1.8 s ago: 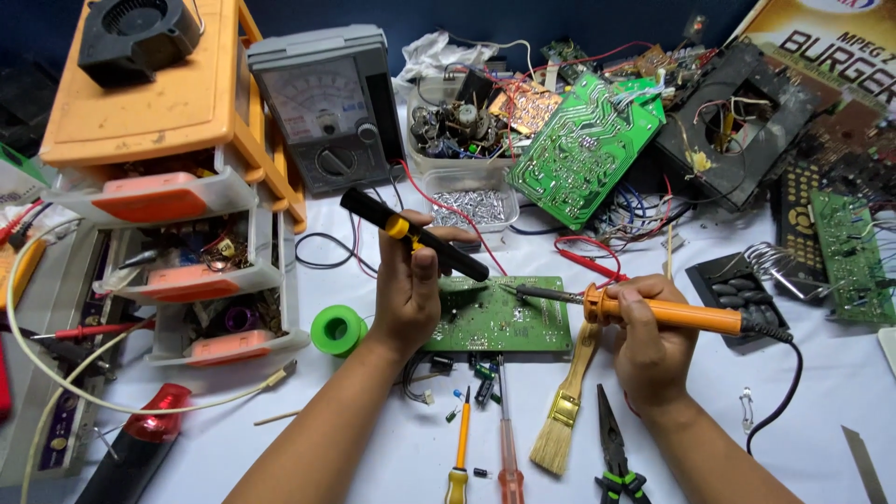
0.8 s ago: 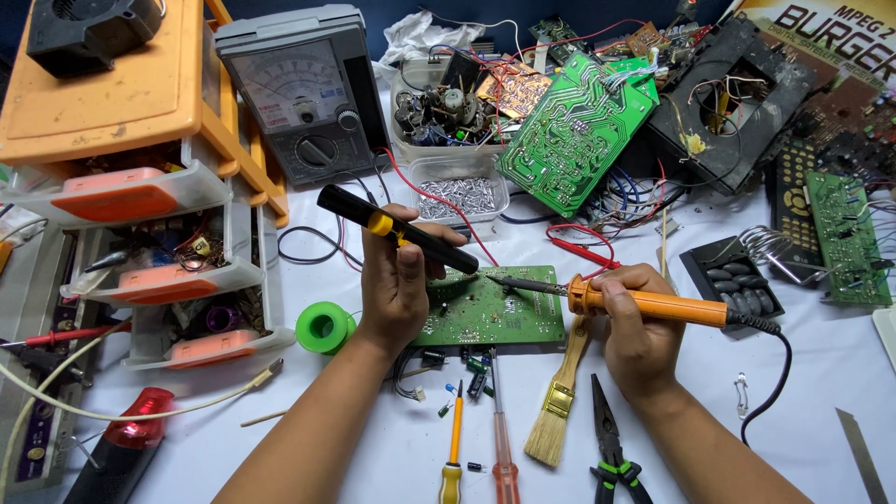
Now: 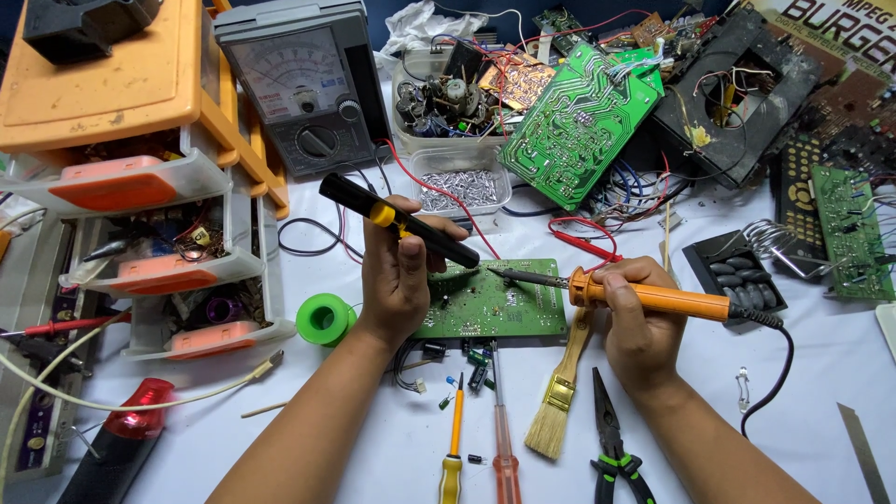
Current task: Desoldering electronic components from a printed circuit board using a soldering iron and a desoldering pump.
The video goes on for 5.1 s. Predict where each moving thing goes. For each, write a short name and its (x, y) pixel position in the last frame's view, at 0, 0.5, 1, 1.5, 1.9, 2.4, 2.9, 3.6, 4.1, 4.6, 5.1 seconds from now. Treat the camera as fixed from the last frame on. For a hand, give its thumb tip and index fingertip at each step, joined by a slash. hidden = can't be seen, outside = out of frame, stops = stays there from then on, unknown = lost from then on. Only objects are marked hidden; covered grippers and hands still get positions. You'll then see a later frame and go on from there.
orange soldering iron: (626, 294) (624, 296) (623, 298) (624, 297) (625, 298) (624, 298) (624, 298) (624, 297) (624, 297) (640, 292) (653, 286)
black and yellow desoldering pump: (400, 221) (406, 222) (407, 220) (406, 218) (406, 218) (405, 218) (405, 218) (415, 218) (422, 221) (402, 208) (377, 81)
left hand: (407, 242)/(420, 214) (419, 238)/(427, 215) (421, 237)/(429, 214) (421, 235)/(429, 214) (421, 237)/(429, 214) (421, 237)/(429, 214) (420, 236)/(427, 213) (432, 236)/(437, 213) (442, 239)/(443, 214) (420, 224)/(421, 188) (324, 58)/(391, 75)
right hand: (623, 271)/(608, 282) (619, 277)/(606, 287) (618, 279)/(606, 289) (619, 280)/(606, 289) (619, 280)/(608, 291) (622, 279)/(609, 289) (620, 278)/(609, 288) (620, 278)/(608, 288) (619, 279)/(607, 290) (638, 270)/(622, 280) (646, 269)/(629, 277)

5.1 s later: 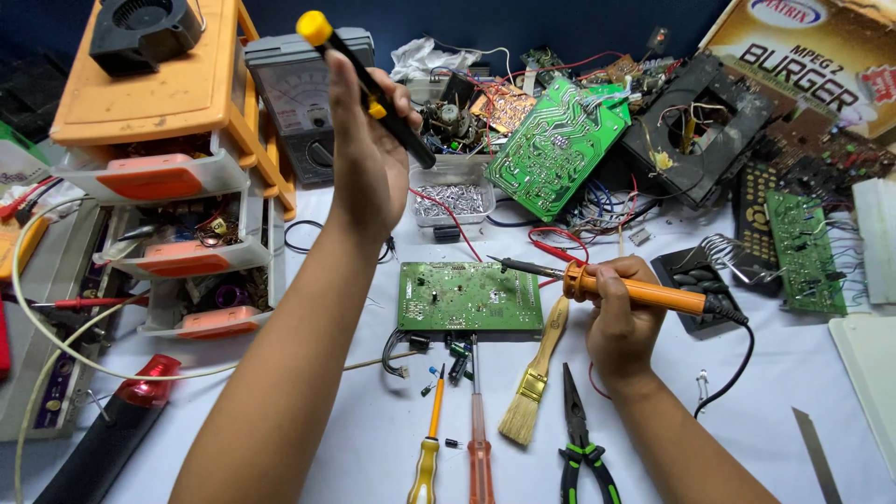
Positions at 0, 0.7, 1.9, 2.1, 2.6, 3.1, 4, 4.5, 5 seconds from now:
orange soldering iron: (613, 287) (616, 289) (606, 290) (602, 293) (598, 297) stops
black and yellow desoldering pump: (375, 98) (399, 99) (394, 214) (394, 224) (400, 221) (414, 219) stops
left hand: (334, 78)/(387, 95) (379, 65)/(407, 91) (396, 226)/(413, 201) (401, 242)/(414, 218) (408, 237)/(419, 216) (429, 233)/(434, 216) stops

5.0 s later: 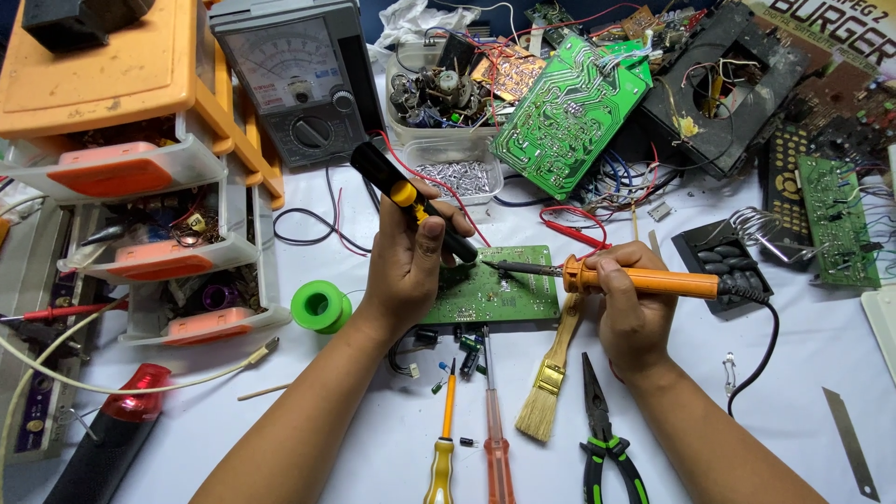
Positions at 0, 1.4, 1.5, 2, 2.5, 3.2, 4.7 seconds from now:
orange soldering iron: (616, 279) (634, 273) (637, 272) (642, 275) stops
black and yellow desoldering pump: (413, 202) (405, 202) (399, 193) (383, 91) (382, 58) (417, 46) (404, 62)
left hand: (434, 218)/(438, 199) (425, 210)/(405, 168) (417, 198)/(390, 149) (255, 29)/(382, 86) (365, 27)/(373, 2) (439, 47)/(432, 5) (438, 75)/(424, 53)
right hand: (614, 257)/(599, 270) (626, 255)/(610, 267) (627, 254)/(611, 266) (633, 257)/(618, 268) stops

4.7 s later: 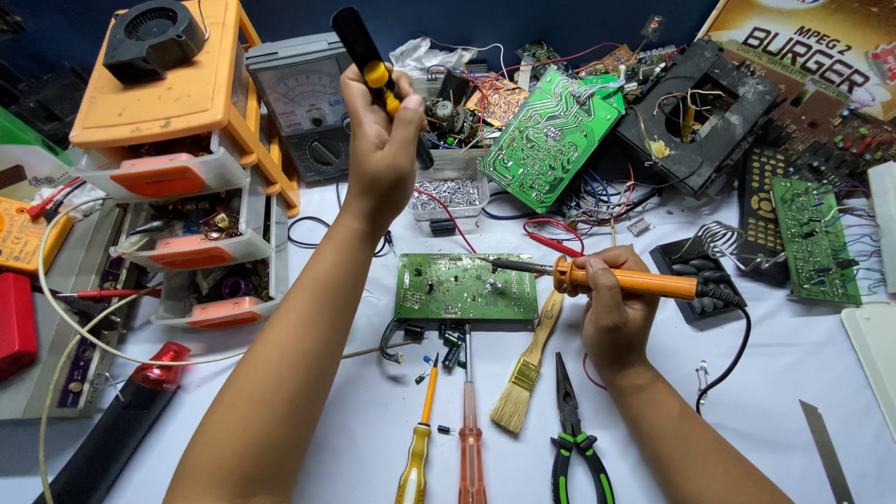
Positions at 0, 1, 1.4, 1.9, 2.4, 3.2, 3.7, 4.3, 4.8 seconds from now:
orange soldering iron: (605, 279) (623, 269) (633, 265) (631, 265) (651, 262) (619, 288) (609, 290) stops
black and yellow desoldering pump: (384, 90) (362, 198) (389, 205) (406, 211) (383, 175) (413, 191) stops
left hand: (411, 99)/(401, 82) (360, 209)/(381, 188) (394, 222)/(408, 198) (417, 229)/(426, 204) (393, 188)/(399, 167) (425, 200)/(433, 187) stops
right hand: (595, 262)/(580, 269) (618, 248)/(603, 257) (629, 244)/(616, 252) (626, 243)/(614, 253) (639, 245)/(630, 252) (609, 271)/(599, 281) (597, 271)/(586, 283) (595, 271)/(584, 283) (603, 273)/(592, 284)

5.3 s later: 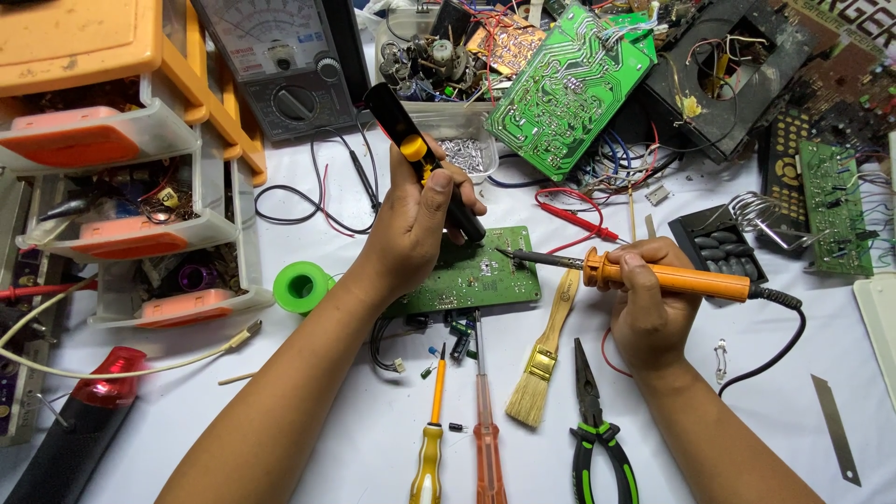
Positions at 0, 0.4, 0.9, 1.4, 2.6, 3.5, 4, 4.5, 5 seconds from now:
orange soldering iron: (643, 274) (642, 274) (642, 274) (642, 274) (664, 268) (655, 269) (650, 270) (640, 275) (640, 276)
black and yellow desoldering pump: (426, 162) (427, 162) (434, 164) (443, 170) (410, 62) (416, 34) (386, 98) (429, 165) (448, 174)
left hand: (441, 175)/(447, 160) (442, 175)/(448, 160) (453, 179)/(458, 152) (462, 188)/(461, 149) outside/(411, 63) (440, 40)/(436, 11) (393, 123)/(390, 49) (439, 184)/(448, 144) (465, 194)/(468, 161)
right hand: (633, 254)/(619, 266) (634, 253)/(622, 265) (632, 254)/(616, 266) (638, 251)/(623, 264) (654, 250)/(638, 257) (651, 248)/(623, 257) (644, 248)/(620, 259) (634, 251)/(610, 262) (632, 255)/(612, 264)

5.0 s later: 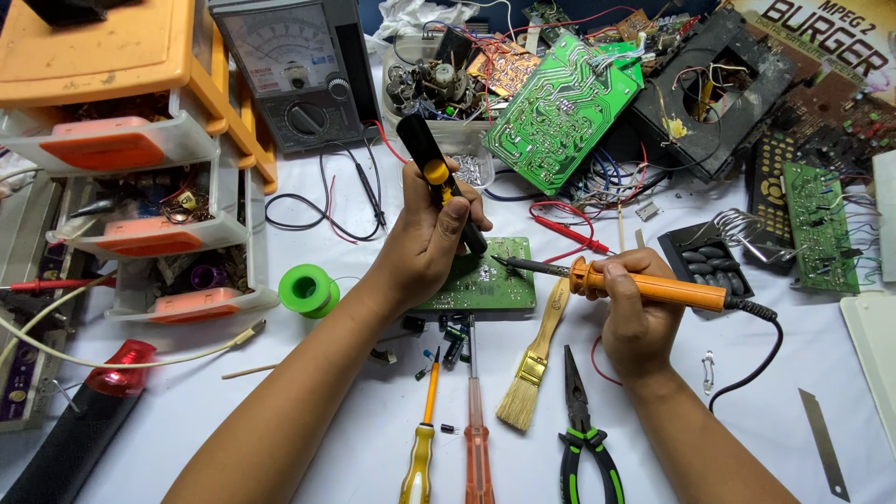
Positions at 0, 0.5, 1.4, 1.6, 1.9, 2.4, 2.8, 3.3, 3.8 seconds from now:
orange soldering iron: (624, 284) (625, 282) (627, 277) (626, 277) (626, 279) (642, 276) stops
black and yellow desoldering pump: (442, 183) (441, 184) (444, 181) (442, 181) (449, 187) (438, 181) (399, 106) (395, 62) (398, 60)
left hand: (458, 201)/(461, 172) (460, 200)/(461, 173) (461, 198)/(462, 168) (461, 198)/(462, 166) (468, 201)/(466, 173) (456, 192)/(453, 159) (361, 80)/(409, 95) (375, 24)/(409, 40) (403, 45)/(408, 34)
right hand: (617, 264)/(598, 273) (617, 261)/(599, 273) (616, 257)/(599, 271) (617, 256)/(599, 270) (616, 256)/(599, 271) (631, 254)/(615, 266) (641, 257)/(629, 266) (640, 259)/(626, 271) (638, 261)/(623, 270)

